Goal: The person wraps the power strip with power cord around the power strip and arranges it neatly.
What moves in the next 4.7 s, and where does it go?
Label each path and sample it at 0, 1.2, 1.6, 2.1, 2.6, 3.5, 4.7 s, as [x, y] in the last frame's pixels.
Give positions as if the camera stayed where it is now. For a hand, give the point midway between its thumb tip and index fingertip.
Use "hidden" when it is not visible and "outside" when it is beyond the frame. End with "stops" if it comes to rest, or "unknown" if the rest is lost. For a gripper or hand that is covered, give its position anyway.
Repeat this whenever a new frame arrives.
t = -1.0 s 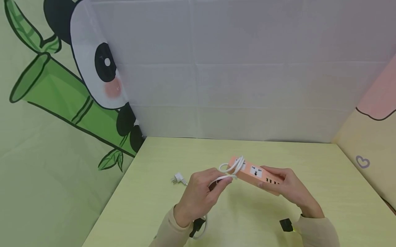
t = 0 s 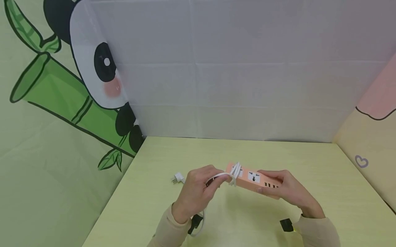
orange power strip with white cord: [252, 180] [250, 188] [250, 190] [250, 193] [251, 195] [252, 199] [256, 196]
left hand: [223, 178] [222, 175] [222, 175] [222, 174] [223, 173] [228, 179] [233, 180]
right hand: [251, 179] [250, 187] [249, 189] [250, 192] [250, 195] [250, 198] [255, 194]

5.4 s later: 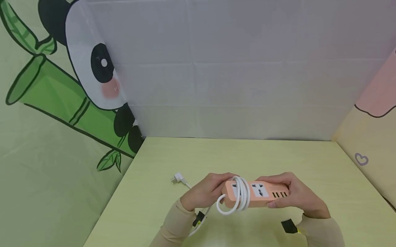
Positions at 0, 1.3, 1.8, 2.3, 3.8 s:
orange power strip with white cord: [257, 193] [258, 188] [258, 185] [258, 182] [259, 174]
left hand: [232, 182] [229, 183] [229, 187] [228, 191] [233, 196]
right hand: [256, 191] [257, 185] [256, 182] [257, 180] [259, 173]

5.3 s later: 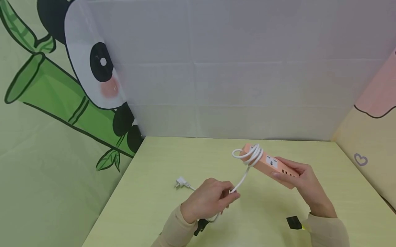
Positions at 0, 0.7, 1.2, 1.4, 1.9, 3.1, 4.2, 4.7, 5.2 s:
orange power strip with white cord: [269, 165] [267, 164] [265, 165] [263, 166] [262, 167] [255, 177] [249, 193] [247, 199] [250, 201]
left hand: [230, 197] [229, 193] [225, 192] [224, 191] [225, 186] [223, 183] [222, 184] [221, 180] [224, 178]
right hand: [268, 164] [267, 163] [266, 164] [265, 164] [263, 166] [255, 176] [249, 190] [248, 197] [250, 200]

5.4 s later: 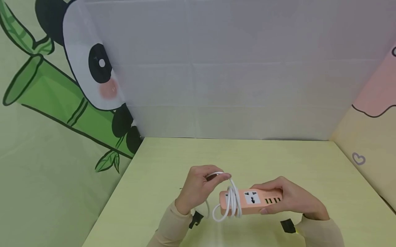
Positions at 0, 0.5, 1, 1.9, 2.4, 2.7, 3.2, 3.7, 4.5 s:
orange power strip with white cord: [250, 201] [251, 202] [252, 203] [256, 202] [256, 196] [256, 193] [255, 188] [255, 183] [255, 181]
right hand: [249, 200] [251, 201] [251, 201] [256, 199] [256, 193] [255, 189] [254, 184] [254, 180] unknown

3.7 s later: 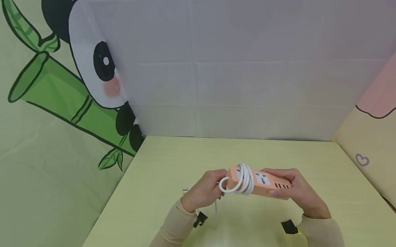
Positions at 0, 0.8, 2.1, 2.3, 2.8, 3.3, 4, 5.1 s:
orange power strip with white cord: [259, 183] [259, 180] [261, 179] [262, 177] [267, 174] [267, 172] [263, 169] [263, 168]
left hand: [224, 182] [224, 184] [227, 185] [228, 185] [235, 185] [237, 185] [236, 186] [237, 191]

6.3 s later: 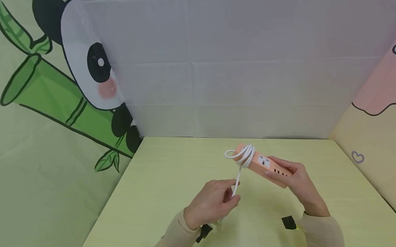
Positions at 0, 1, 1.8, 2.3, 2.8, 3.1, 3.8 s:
orange power strip with white cord: [260, 165] [254, 162] [253, 165] [251, 168] [250, 172] [248, 173] [249, 181]
left hand: [231, 195] [228, 179] [224, 175] [222, 177] [221, 182] [220, 180] [223, 184]
right hand: [261, 164] [254, 161] [252, 164] [250, 167] [249, 170] [248, 172] [248, 180]

